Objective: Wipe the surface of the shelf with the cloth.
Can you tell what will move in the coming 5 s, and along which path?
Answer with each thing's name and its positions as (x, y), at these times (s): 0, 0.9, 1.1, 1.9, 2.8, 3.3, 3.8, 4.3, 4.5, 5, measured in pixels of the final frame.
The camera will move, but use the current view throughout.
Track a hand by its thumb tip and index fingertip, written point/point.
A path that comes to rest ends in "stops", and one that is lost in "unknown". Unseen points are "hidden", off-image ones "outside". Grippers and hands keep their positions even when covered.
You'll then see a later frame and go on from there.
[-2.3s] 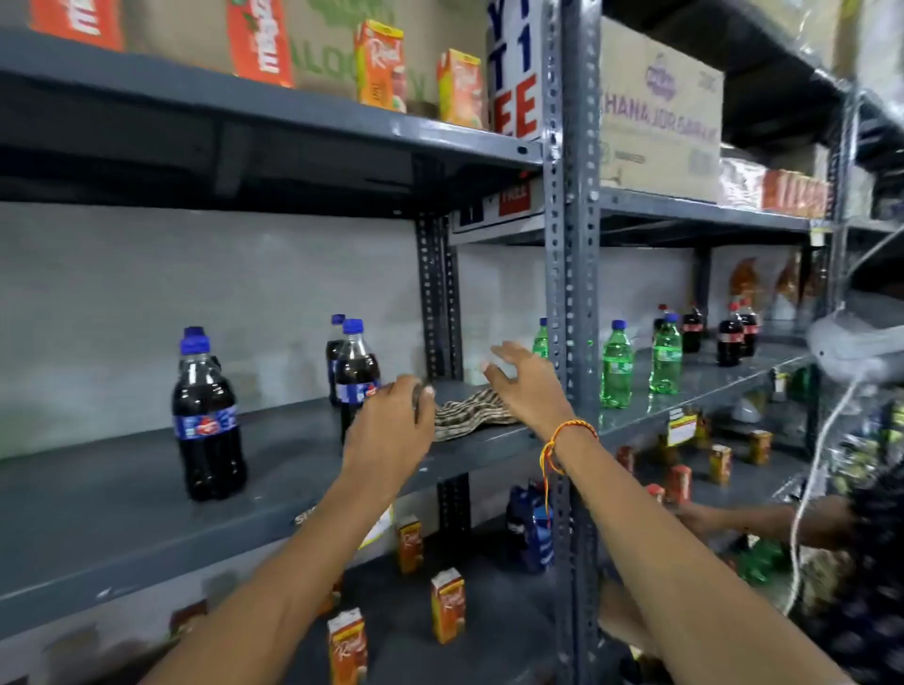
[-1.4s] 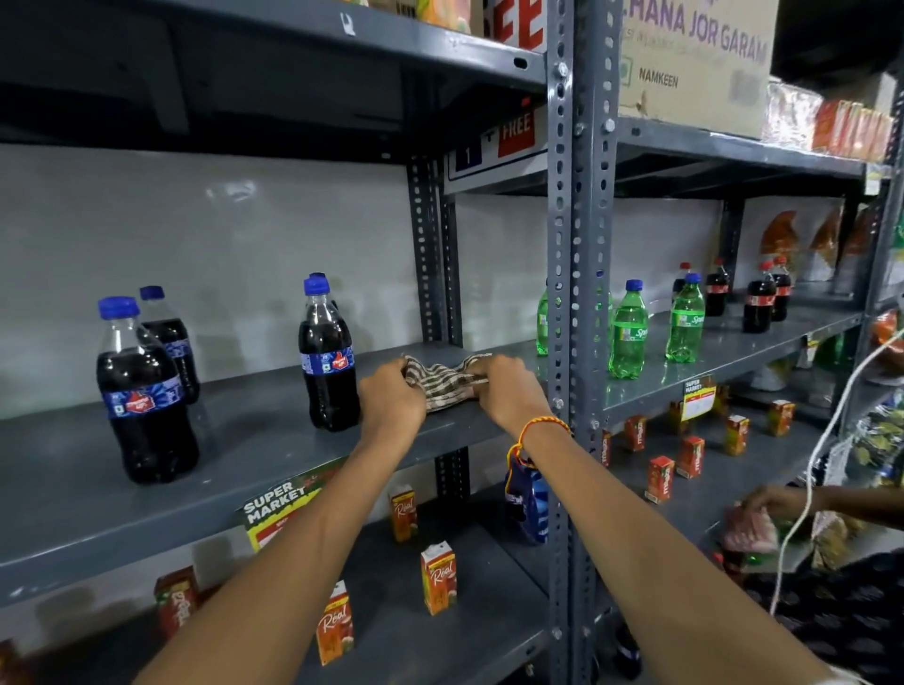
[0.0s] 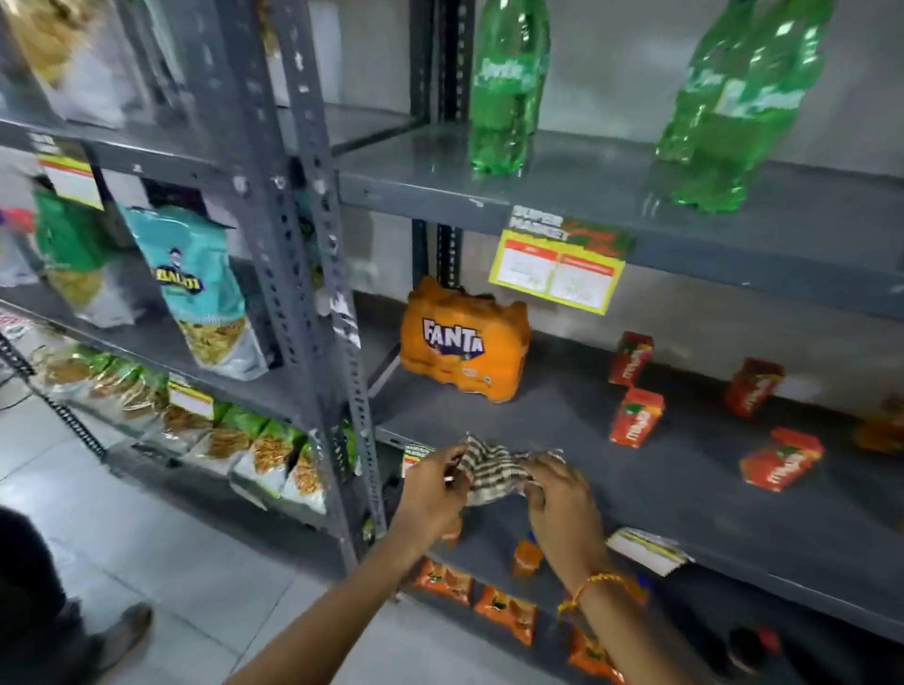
checkered cloth: (497, 470) (486, 429) (492, 435) (551, 473) (662, 512) (751, 535) (748, 520) (877, 564) (852, 558) outside
left hand: (465, 472)/(468, 446) (422, 435)/(415, 423) (424, 430)/(417, 415) (486, 445)/(485, 419) (575, 485)/(570, 451) (654, 506)/(631, 468) (686, 512)/(658, 479) (796, 560)/(764, 519) (801, 567)/(758, 532) (894, 597)/(832, 547)
right hand: (536, 496)/(518, 468) (458, 432)/(454, 409) (474, 442)/(454, 415) (545, 475)/(524, 458) (671, 511)/(666, 497) (751, 546)/(727, 517) (731, 519)/(711, 495) (886, 565)/(870, 552) (844, 562)/(815, 537) outside

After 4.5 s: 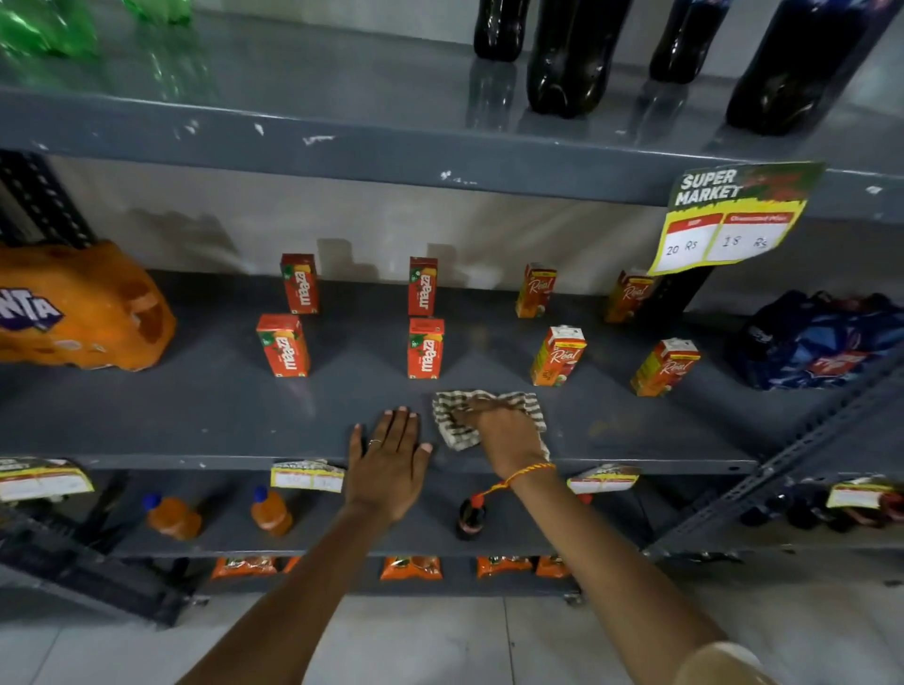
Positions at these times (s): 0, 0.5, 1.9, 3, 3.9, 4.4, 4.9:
checkered cloth: (486, 417) (556, 419) (695, 439) (688, 334) (652, 438) (614, 381) (587, 340)
left hand: (424, 443)/(411, 422) (488, 442)/(468, 413) (609, 440)/(593, 421) (623, 420)/(608, 401) (567, 433)/(556, 419) (512, 418)/(508, 400) (516, 417)/(511, 399)
right hand: (476, 423)/(462, 409) (549, 423)/(543, 409) (699, 438)/(680, 427) (657, 342)/(657, 327) (665, 444)/(644, 424) unknown

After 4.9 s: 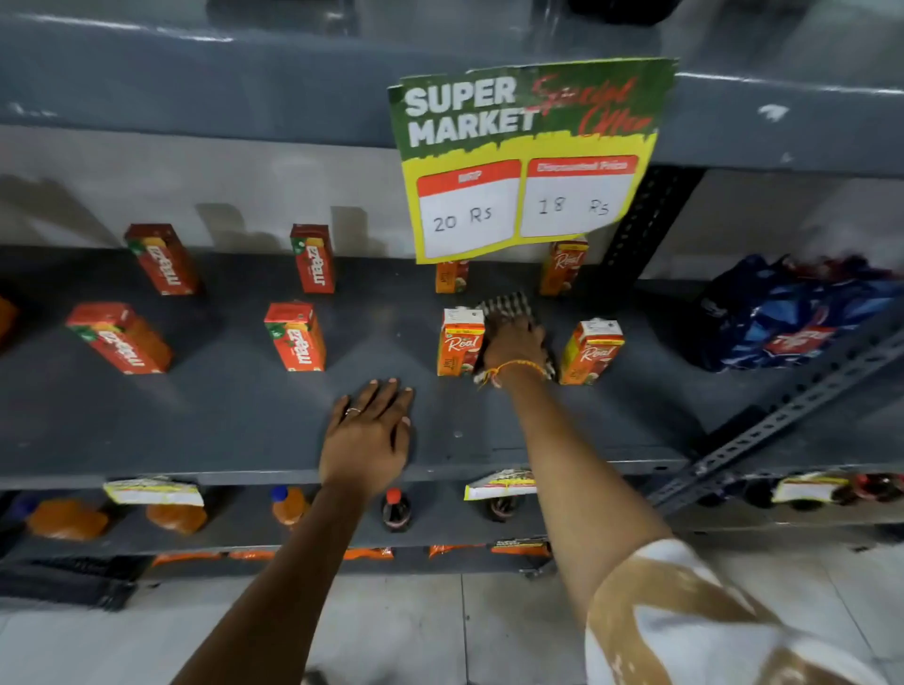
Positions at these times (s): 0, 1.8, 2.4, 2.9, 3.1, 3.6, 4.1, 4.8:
checkered cloth: (508, 319) (379, 293) (382, 411) (450, 413) (466, 403) (329, 485) (299, 424) (227, 439)
left hand: (401, 418)/(407, 393) (312, 425)/(325, 399) (306, 445)/(312, 426) (292, 458)/(306, 411) (291, 457)/(307, 411) (272, 447)/(291, 415) (217, 438)/(238, 415) (97, 439)/(146, 413)
right hand: (486, 343)/(493, 327) (369, 324)/(367, 280) (371, 447)/(350, 394) (474, 421)/(437, 401) (485, 419)/(453, 393) (359, 487)/(326, 459) (270, 436)/(264, 410) (212, 458)/(183, 433)

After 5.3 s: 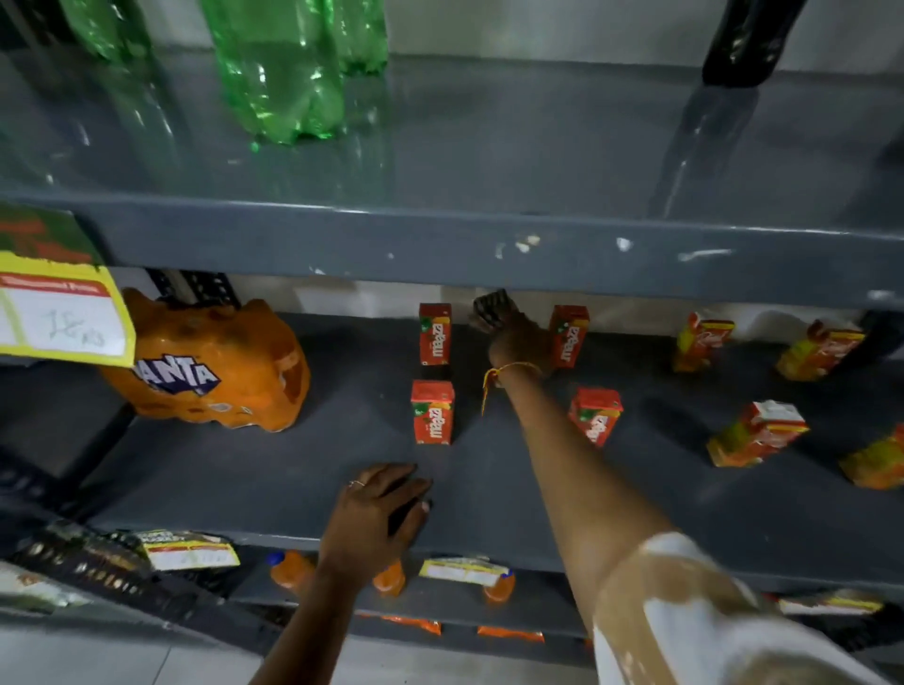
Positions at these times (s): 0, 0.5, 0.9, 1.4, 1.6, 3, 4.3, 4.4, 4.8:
checkered cloth: (499, 315) (498, 368) (505, 461) (523, 511) (511, 487) (370, 362) (288, 472) (279, 476) (214, 451)
left hand: (424, 503)/(425, 487) (419, 502)/(422, 484) (421, 497)/(423, 487) (413, 513)/(414, 489) (368, 526)/(368, 478) (282, 493)/(296, 469) (162, 508)/(181, 469) (154, 505)/(171, 469) (134, 503)/(143, 470)
right hand: (498, 333)/(500, 332) (470, 384)/(474, 353) (480, 484)/(481, 426) (552, 536)/(502, 496) (492, 508)/(470, 458) (350, 371)/(347, 337) (259, 497)/(260, 439) (250, 504)/(247, 446) (209, 479)/(176, 440)

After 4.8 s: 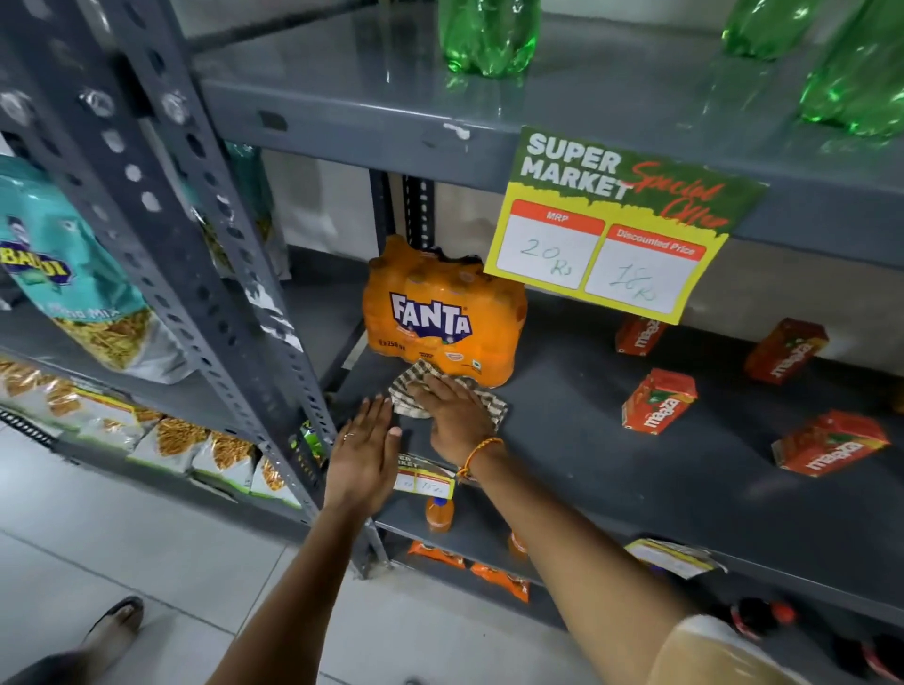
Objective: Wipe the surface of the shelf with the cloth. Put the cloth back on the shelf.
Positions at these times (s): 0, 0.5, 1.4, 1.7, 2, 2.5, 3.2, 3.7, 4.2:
checkered cloth: (444, 395) (476, 439) (488, 492) (485, 432) (495, 434) (495, 434) outside hidden outside
left hand: (394, 427)/(384, 399) (397, 427)/(396, 405) (400, 434)/(397, 411) (420, 415)/(422, 395) (451, 405)/(437, 412) (452, 411)/(442, 420) outside unknown
right hand: (439, 419)/(411, 378) (485, 460)/(437, 438) (513, 508)/(463, 480) (482, 443)/(474, 411) (521, 428)/(545, 427) (530, 427)/(542, 430) outside unknown

